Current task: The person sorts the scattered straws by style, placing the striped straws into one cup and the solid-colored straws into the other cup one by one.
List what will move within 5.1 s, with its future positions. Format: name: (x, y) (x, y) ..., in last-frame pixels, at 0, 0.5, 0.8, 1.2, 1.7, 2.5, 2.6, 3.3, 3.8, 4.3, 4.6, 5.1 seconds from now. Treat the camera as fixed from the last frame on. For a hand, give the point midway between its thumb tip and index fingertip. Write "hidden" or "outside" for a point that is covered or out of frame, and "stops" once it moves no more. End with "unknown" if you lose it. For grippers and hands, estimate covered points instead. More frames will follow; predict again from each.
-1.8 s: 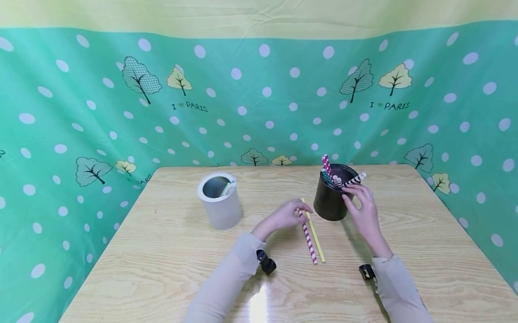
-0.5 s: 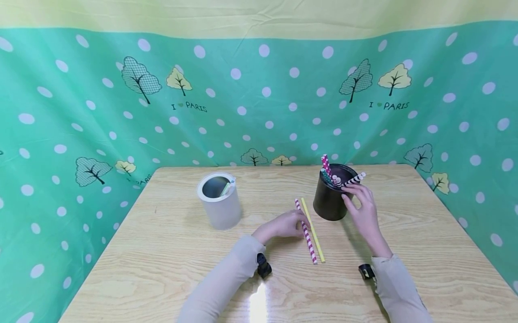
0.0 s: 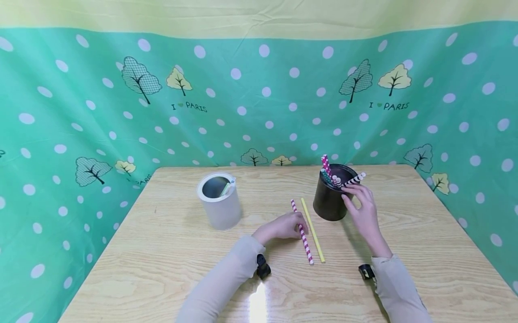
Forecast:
red and white striped straw: (302, 231) (302, 232) (302, 232) (302, 231) (303, 224) (303, 215) (303, 214) (299, 202) (301, 191) (300, 183) (300, 177) (304, 159)
left hand: (301, 237) (301, 238) (302, 239) (302, 238) (303, 229) (303, 219) (303, 217) (300, 205) (300, 194) (300, 183) (301, 177) (304, 159)

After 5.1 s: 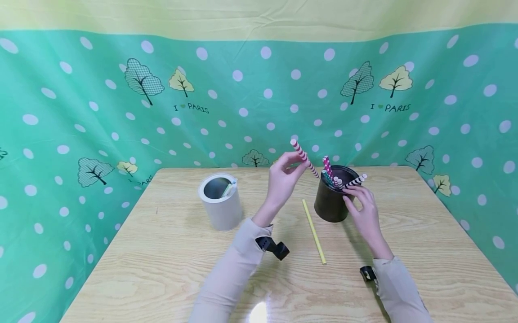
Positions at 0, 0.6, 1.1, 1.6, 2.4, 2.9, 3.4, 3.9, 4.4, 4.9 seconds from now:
red and white striped straw: (306, 160) (316, 148) (322, 152) (354, 178) stops
left hand: (305, 160) (315, 150) (321, 152) (315, 169) (318, 201) (317, 215) (317, 227) (316, 232) stops

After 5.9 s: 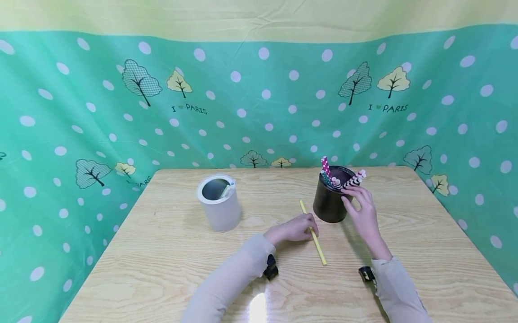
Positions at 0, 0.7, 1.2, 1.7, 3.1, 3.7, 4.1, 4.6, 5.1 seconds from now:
solid yellow straw: (312, 232) (310, 229) (313, 226) (313, 220) (316, 180) (315, 161) (319, 151) (322, 155) (324, 159)
left hand: (312, 239) (312, 234) (315, 231) (315, 223) (317, 182) (317, 161) (320, 150) (322, 153) (325, 158)

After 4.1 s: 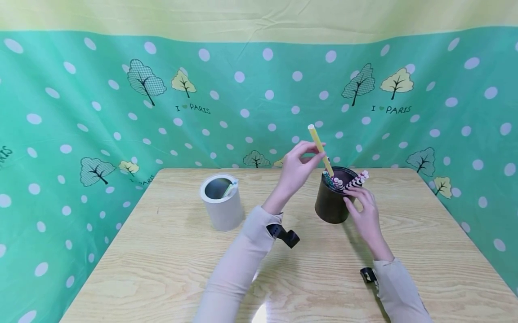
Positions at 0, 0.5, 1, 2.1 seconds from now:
solid yellow straw: (322, 152) (325, 155) (327, 160) (327, 166)
left hand: (323, 150) (325, 154) (328, 159) (325, 162)

